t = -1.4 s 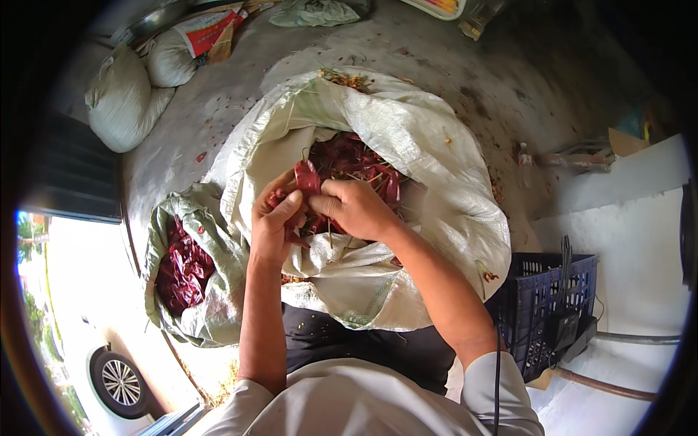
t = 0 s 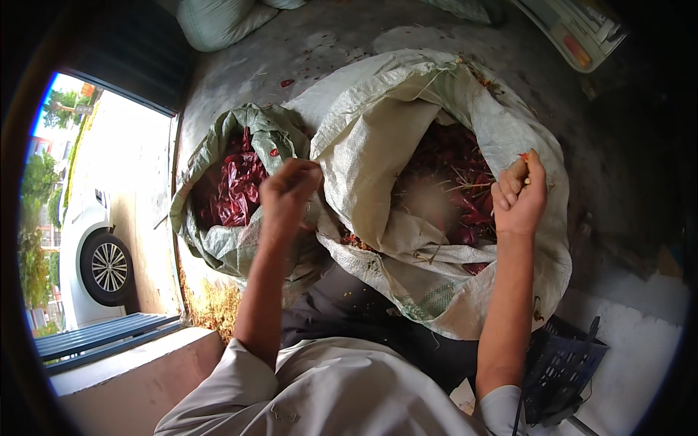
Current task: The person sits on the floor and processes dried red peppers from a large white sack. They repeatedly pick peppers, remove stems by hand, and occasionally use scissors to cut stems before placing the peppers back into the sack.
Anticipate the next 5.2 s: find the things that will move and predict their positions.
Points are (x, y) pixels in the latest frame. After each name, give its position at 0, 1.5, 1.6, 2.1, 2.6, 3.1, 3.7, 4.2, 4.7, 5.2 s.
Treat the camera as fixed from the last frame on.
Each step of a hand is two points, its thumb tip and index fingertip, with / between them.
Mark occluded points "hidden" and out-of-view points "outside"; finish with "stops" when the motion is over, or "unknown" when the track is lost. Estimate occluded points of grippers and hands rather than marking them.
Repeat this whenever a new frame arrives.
dried red pepper: hidden (406, 214) (398, 207) (427, 242) (394, 256) (408, 247) (426, 236) hidden hidden hidden
left hand: (316, 172)/(318, 168) (410, 229)/(407, 222) (401, 219)/(403, 215) (407, 255)/(423, 237) (387, 263)/(396, 246) (393, 301)/(404, 289) (433, 246)/(440, 233) (447, 205)/(442, 194) (412, 295)/(424, 264) (383, 316)/(396, 298)
right hand: (532, 152)/(524, 183) (473, 215)/(479, 217) (483, 216)/(488, 219) (428, 260)/(411, 266) (399, 271)/(403, 279) (407, 294)/(417, 302) (508, 300)/(495, 304) (465, 301)/(458, 296) (443, 280)/(433, 287) (386, 305)/(402, 308)

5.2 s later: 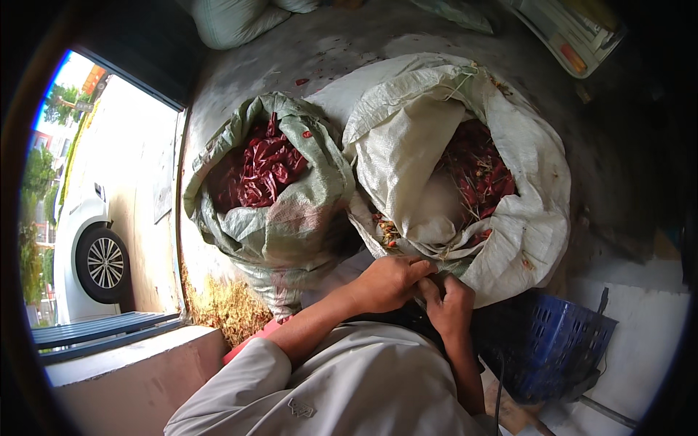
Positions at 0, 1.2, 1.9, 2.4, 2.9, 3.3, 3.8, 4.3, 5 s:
dried red pepper: hidden hidden hidden hidden (422, 180) (420, 230) (421, 238) (449, 184) (453, 209)
pepper stem: hidden hidden hidden hidden (456, 180) (459, 219) (459, 268) (479, 284) hidden
left hand: (420, 288)/(434, 270) (406, 286)/(405, 274) (274, 160)/(262, 150) (428, 187)/(435, 185) (418, 169)/(422, 164) (426, 239)/(426, 231) (423, 240)/(424, 234) (443, 179)/(447, 168) (447, 206)/(454, 197)
right hand: (424, 277)/(436, 282) (417, 273)/(427, 289) (471, 273)/(460, 300) (495, 301)/(500, 301) (459, 254)/(465, 255) (436, 240)/(425, 252) (441, 245)/(439, 258) (459, 263)/(448, 274) (467, 227)/(473, 230)

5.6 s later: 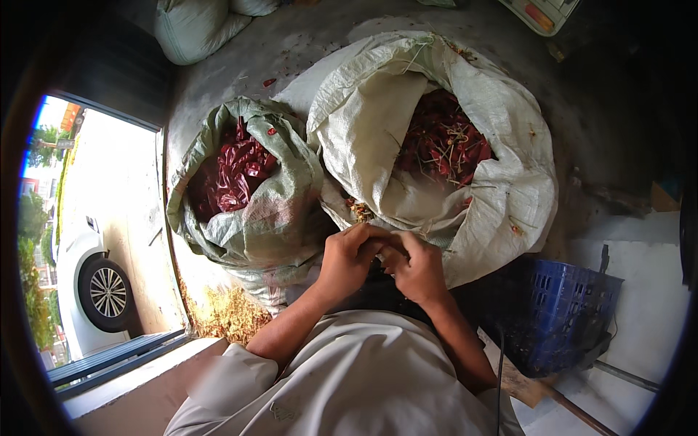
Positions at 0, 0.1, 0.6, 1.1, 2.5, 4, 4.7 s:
large white woven sack of peppers: (431, 156) (431, 156) (431, 156) (431, 156) (433, 161) (409, 158) (435, 148)
left hand: (377, 245)/(384, 235) (373, 249)/(382, 238) (383, 259)/(388, 247) (376, 263)/(387, 255) (347, 154)/(352, 135) (230, 121)/(226, 105) (408, 128)/(400, 111)
right hand: (386, 247)/(390, 241) (382, 253)/(388, 246) (384, 256)/(390, 252) (375, 259)/(381, 244) (413, 221)/(424, 201) (476, 189)/(489, 180) (346, 232)/(369, 222)

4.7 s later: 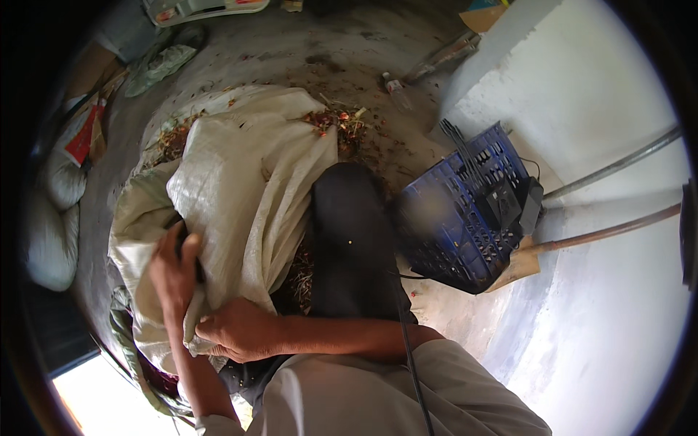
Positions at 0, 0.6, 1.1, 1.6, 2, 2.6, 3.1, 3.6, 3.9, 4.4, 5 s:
large white woven sack of peppers: (229, 213) (181, 216) (198, 202) (249, 217) (238, 222) (233, 224) (240, 224) stops
dried red pepper: hidden hidden hidden hidden hidden hidden (214, 208) (162, 191) (187, 193) (182, 186) (175, 177)
left hand: (187, 237)/(176, 226) (65, 218)/(73, 196) (90, 140)/(100, 119) (233, 197)/(232, 193) (185, 136)/(177, 132) (205, 233)/(206, 216) (217, 234)/(220, 220) (168, 207)/(168, 196) (191, 209)/(187, 196) (199, 189)/(194, 188) (176, 175)/(183, 176)
right hand: (209, 354)/(216, 334) outside/(182, 435) (199, 349)/(193, 268) (335, 141)/(345, 110) (248, 188)/(254, 173) (224, 180)/(220, 156) (227, 152)/(233, 141) (218, 165)/(223, 154) (180, 174)/(193, 176) (186, 173)/(205, 174) (176, 152)/(192, 170)

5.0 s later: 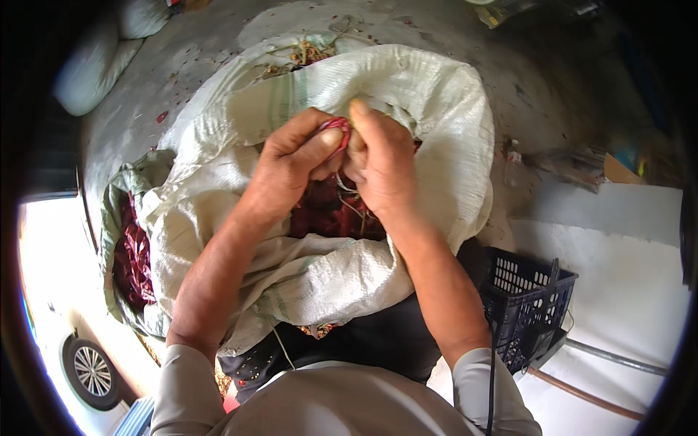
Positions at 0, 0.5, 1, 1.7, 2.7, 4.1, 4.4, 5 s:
large white woven sack of peppers: (327, 191) (327, 191) (315, 198) (311, 217) stops
dried red pepper: (337, 133) (322, 151) (292, 183) (292, 269) (296, 276) (303, 290) (305, 292) (300, 299)
left hand: (339, 131)/(346, 140) (314, 148)/(322, 149) (303, 189)/(304, 173) (288, 267)/(307, 232) (293, 280)/(302, 265) (296, 286)/(298, 282) (297, 288)/(298, 284) (291, 293)/(295, 295)
right hand: (364, 105)/(369, 148) (509, 95)/(490, 114) (354, 238)/(360, 232) (304, 291)/(304, 272) (302, 288)/(299, 285) (311, 292)/(313, 292) (312, 293)/(313, 292) (311, 311)/(308, 304)

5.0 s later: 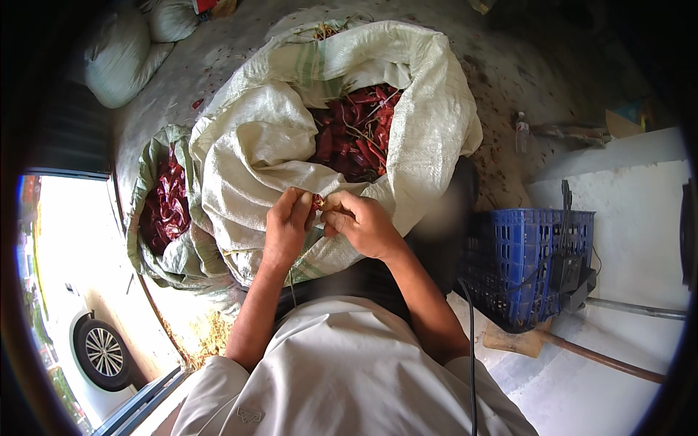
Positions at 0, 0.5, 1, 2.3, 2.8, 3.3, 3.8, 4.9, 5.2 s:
dried red pepper: (316, 204) (321, 211) hidden (315, 212) (319, 221) (287, 221) (253, 222) hidden hidden
left hand: (309, 199)/(312, 205) (315, 206)/(314, 206) (314, 207)/(313, 207) (306, 206)/(308, 213) (311, 214)/(312, 218) (314, 222)/(311, 223) (236, 216)/(245, 221) (162, 229)/(158, 225) (251, 171)/(245, 156)
right hand: (326, 211)/(324, 211) (328, 213)/(325, 214) (327, 215)/(324, 212) (325, 218)/(330, 214) (329, 222)/(331, 215) (334, 233)/(329, 222) (272, 218)/(274, 218) (290, 223)/(281, 213) (359, 168)/(362, 159)

